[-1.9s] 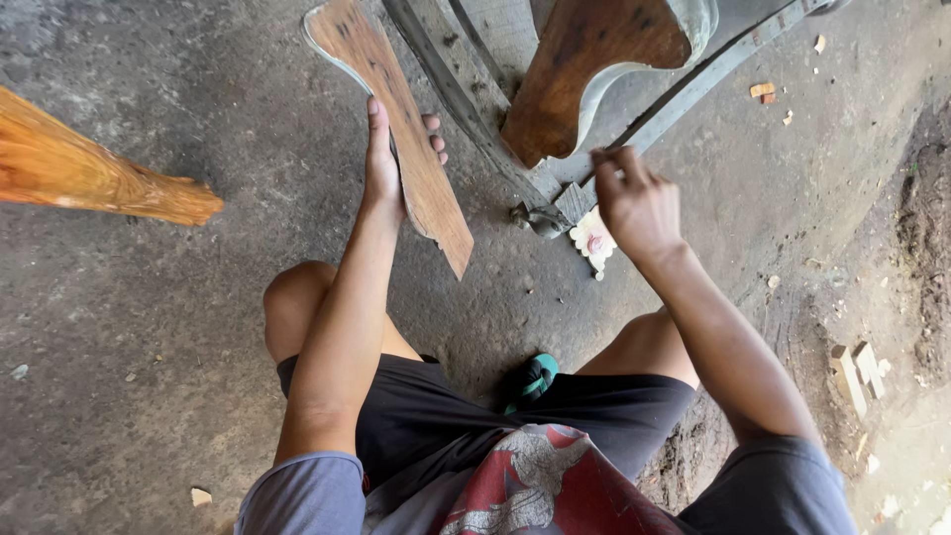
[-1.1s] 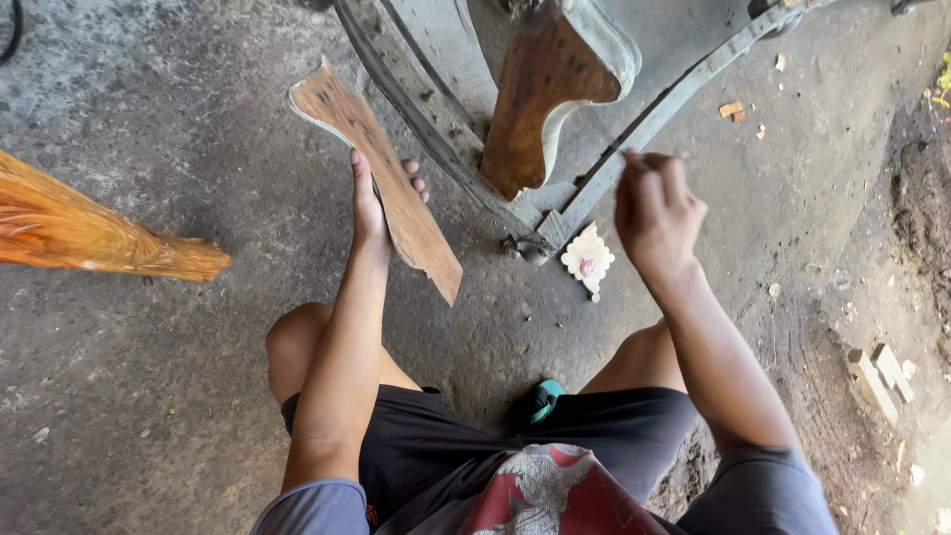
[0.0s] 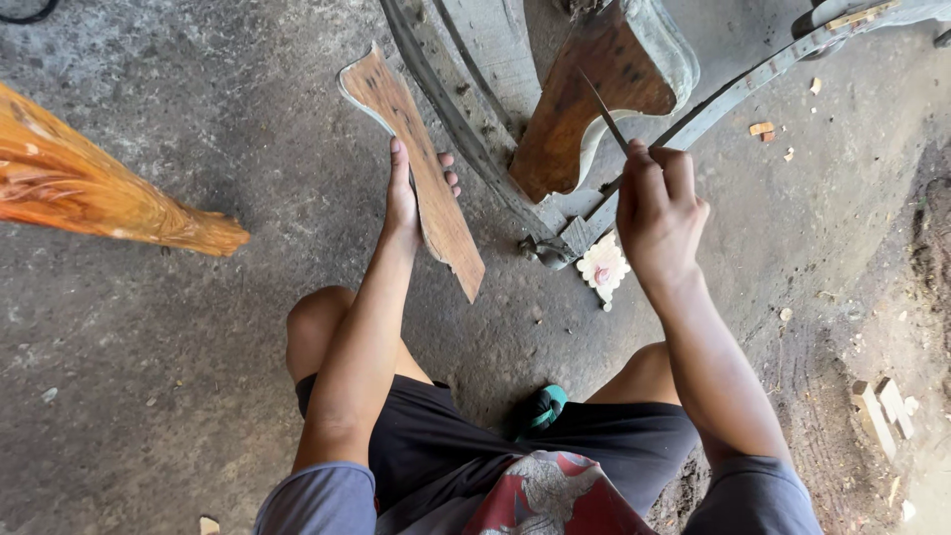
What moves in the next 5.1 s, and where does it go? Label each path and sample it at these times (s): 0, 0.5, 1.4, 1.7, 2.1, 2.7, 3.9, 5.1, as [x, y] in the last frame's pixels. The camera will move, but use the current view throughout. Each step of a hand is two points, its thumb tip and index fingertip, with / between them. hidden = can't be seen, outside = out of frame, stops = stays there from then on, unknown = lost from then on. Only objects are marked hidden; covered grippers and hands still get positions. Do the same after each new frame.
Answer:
small knife with a dark handle: [620, 138] [632, 101] [649, 97] [636, 90] [625, 101] [639, 111] [598, 134] hidden
right hand: [645, 148]/[645, 155] [646, 122]/[644, 122] [660, 127]/[659, 122] [652, 124]/[654, 118] [639, 121]/[638, 113] [645, 124]/[646, 113] [626, 131]/[626, 135] [580, 192]/[564, 176]

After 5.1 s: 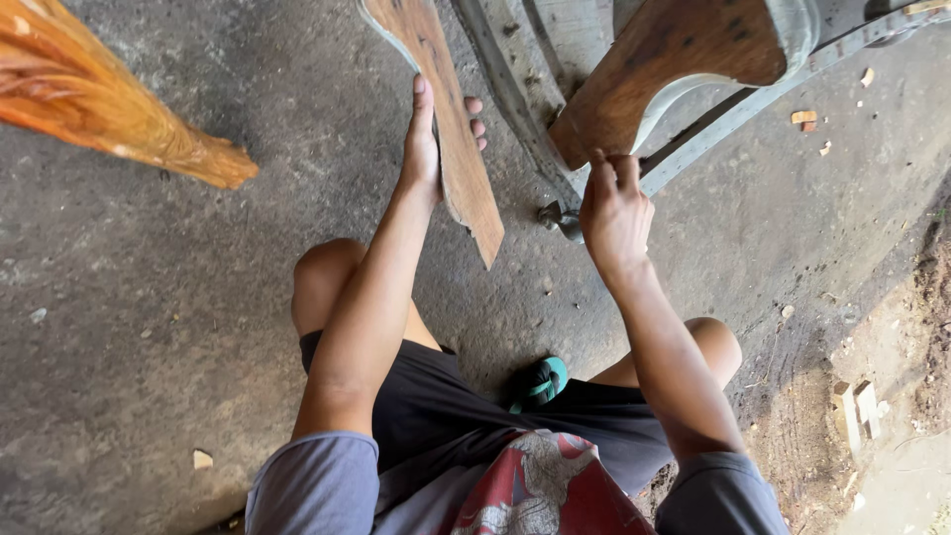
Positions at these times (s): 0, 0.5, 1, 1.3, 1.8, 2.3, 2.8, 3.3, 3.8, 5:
small knife with a dark handle: hidden hidden hidden hidden hidden [639, 162] [642, 164] [576, 206] [610, 212] [625, 162]
left hand: [416, 84]/[455, 75] [407, 92]/[453, 86] [407, 94]/[455, 88] [406, 91]/[460, 96] [412, 96]/[446, 81] [418, 97]/[461, 93] [412, 105]/[440, 97] [410, 97]/[440, 88] [419, 90]/[467, 99] [413, 92]/[446, 93]
right hand: [623, 167]/[610, 146] [617, 188]/[604, 165] [600, 198]/[591, 177] [602, 206]/[599, 183] [598, 215]/[597, 195] [644, 188]/[637, 164] [648, 189]/[645, 175] [589, 234]/[588, 222] [628, 232]/[630, 222] [621, 185]/[627, 169]

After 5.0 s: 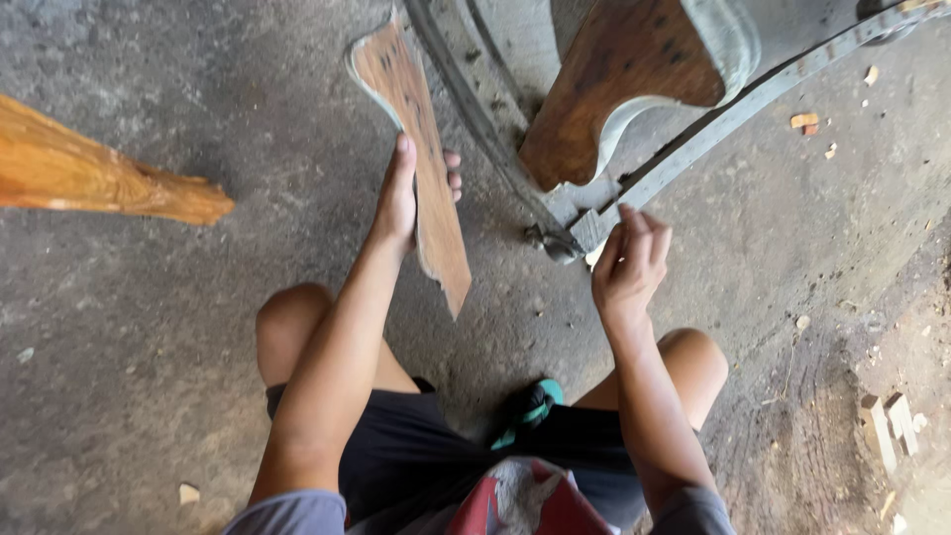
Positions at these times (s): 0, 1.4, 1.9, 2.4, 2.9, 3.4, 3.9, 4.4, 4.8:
carved wooden panel, brown on one side and gray on the other: [422, 155] [472, 138] [431, 116] [420, 115] [424, 119] [427, 104] [424, 112] [406, 120] [404, 129]
small knife with a dark handle: [617, 201] [625, 187] [685, 172] [738, 165] [721, 183] [604, 200] [608, 178] [599, 201] [575, 227]
left hand: [396, 142]/[434, 137] [482, 182]/[448, 116] [457, 155]/[448, 123] [447, 140]/[443, 117] [450, 141]/[442, 116] [455, 129]/[443, 111] [450, 144]/[439, 127] [434, 137]/[427, 128] [430, 150]/[426, 140]
right hand: [614, 223]/[618, 208] [634, 212]/[635, 198] [670, 199]/[671, 183] [730, 200]/[742, 177] [712, 205]/[722, 182] [628, 219]/[632, 194] [605, 209]/[598, 180] [621, 213]/[607, 189] [588, 257]/[581, 236]

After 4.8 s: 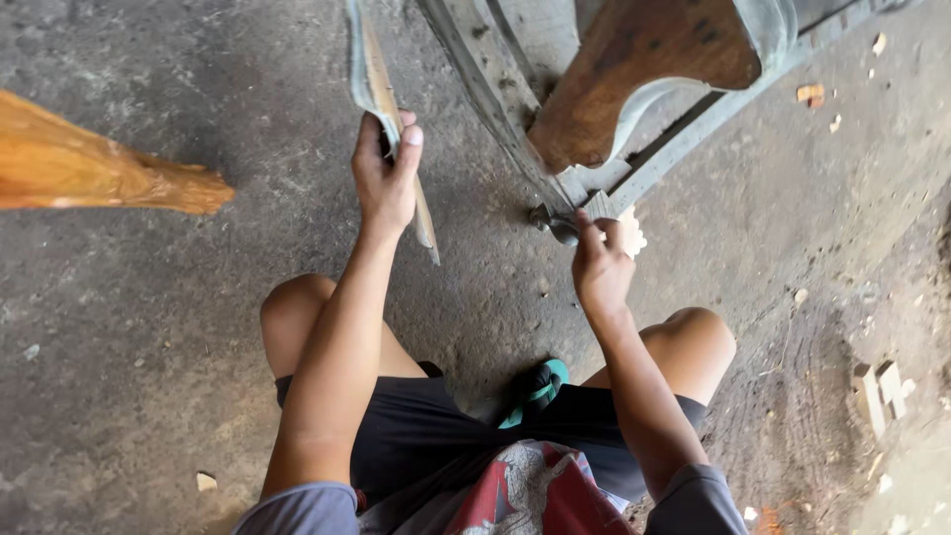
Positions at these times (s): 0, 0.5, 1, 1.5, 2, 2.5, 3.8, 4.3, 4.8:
carved wooden panel, brown on one side and gray on the other: [386, 116] [376, 112] [396, 167] [496, 298] [631, 259] [702, 218] [646, 178] [653, 175] [670, 191]
small knife with a dark handle: [572, 208] [559, 239] [647, 260] [736, 241] [715, 265] [617, 294] [637, 305] stops
left hand: [415, 137]/[411, 126] [410, 145]/[397, 117] [431, 204]/[403, 153] [551, 319]/[512, 230] [684, 243]/[678, 193] [766, 218]/[763, 180] [695, 187]/[676, 181] [712, 183]/[686, 169] [702, 184]/[660, 180]
right hand: [586, 239]/[579, 217] [576, 261]/[579, 241] [646, 283]/[652, 278] [715, 239]/[713, 239] [700, 267]/[698, 262] [600, 303]/[618, 301] [637, 315]/[640, 304] [632, 317]/[636, 309] [632, 319]/[632, 314]

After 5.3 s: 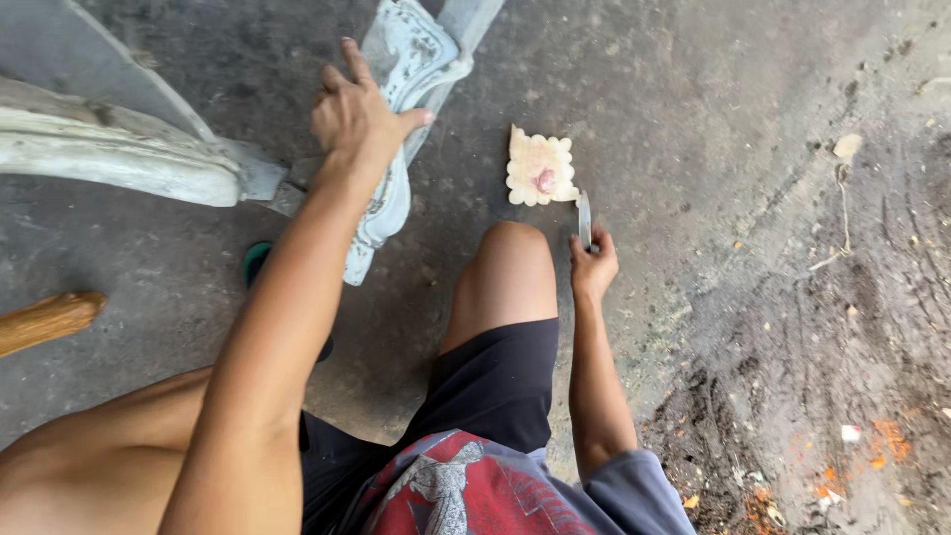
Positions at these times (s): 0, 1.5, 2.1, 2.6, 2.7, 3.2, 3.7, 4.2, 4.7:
carved wooden panel, brown on one side and gray on the other: [398, 111] [148, 195] stops
small knife with a dark handle: [585, 230] [352, 361] [51, 360] outside outside outside outside outside outside
scalloped wooden palette with pink putty: [541, 168] [364, 200] [274, 200] [210, 192] [218, 199] [206, 178] [207, 166] [235, 136] [276, 136]
left hand: [426, 121]/[339, 41] [195, 453]/[152, 389] [10, 439]/[27, 402] outside outside outside outside outside [78, 314]/[69, 296]
right hand: [576, 235]/[592, 230] [310, 368]/[307, 340] [72, 381]/[66, 385] outside outside outside outside outside outside

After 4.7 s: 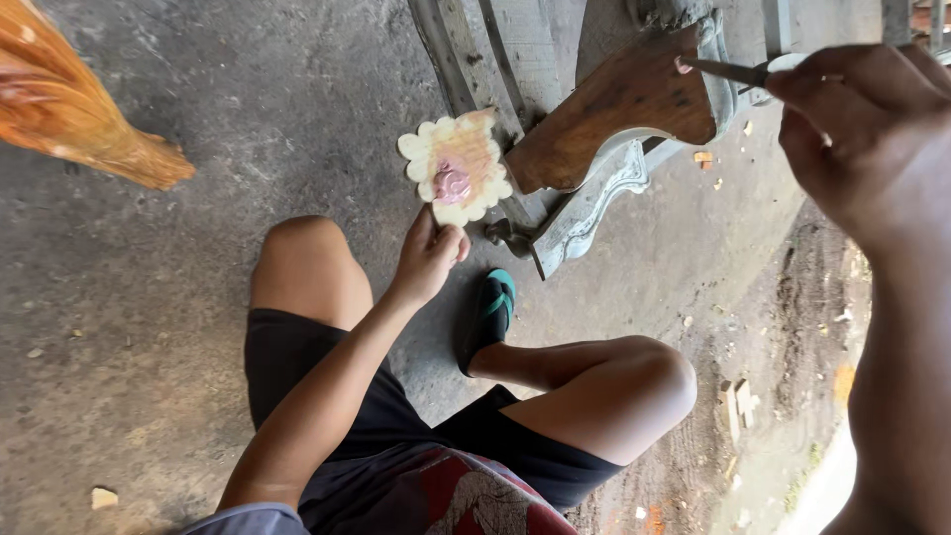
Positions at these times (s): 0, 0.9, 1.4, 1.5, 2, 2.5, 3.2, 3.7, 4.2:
small knife with a dark handle: [746, 74] [742, 88] [761, 67] [764, 72] [768, 65] [752, 84] [747, 79] [760, 96] [748, 97]
scalloped wooden palette with pink putty: [453, 168] [410, 181] [414, 184] [415, 184] [419, 187] stops
left hand: [456, 227]/[462, 213] [420, 234]/[423, 219] [423, 235]/[423, 224] stops
right hand: [803, 99]/[789, 95] [783, 123]/[761, 104] [807, 127]/[786, 95] [812, 130]/[789, 102] [823, 121]/[795, 95] [809, 128]/[775, 108] [804, 127]/[766, 102] [814, 139]/[785, 123] [804, 127]/[774, 116]

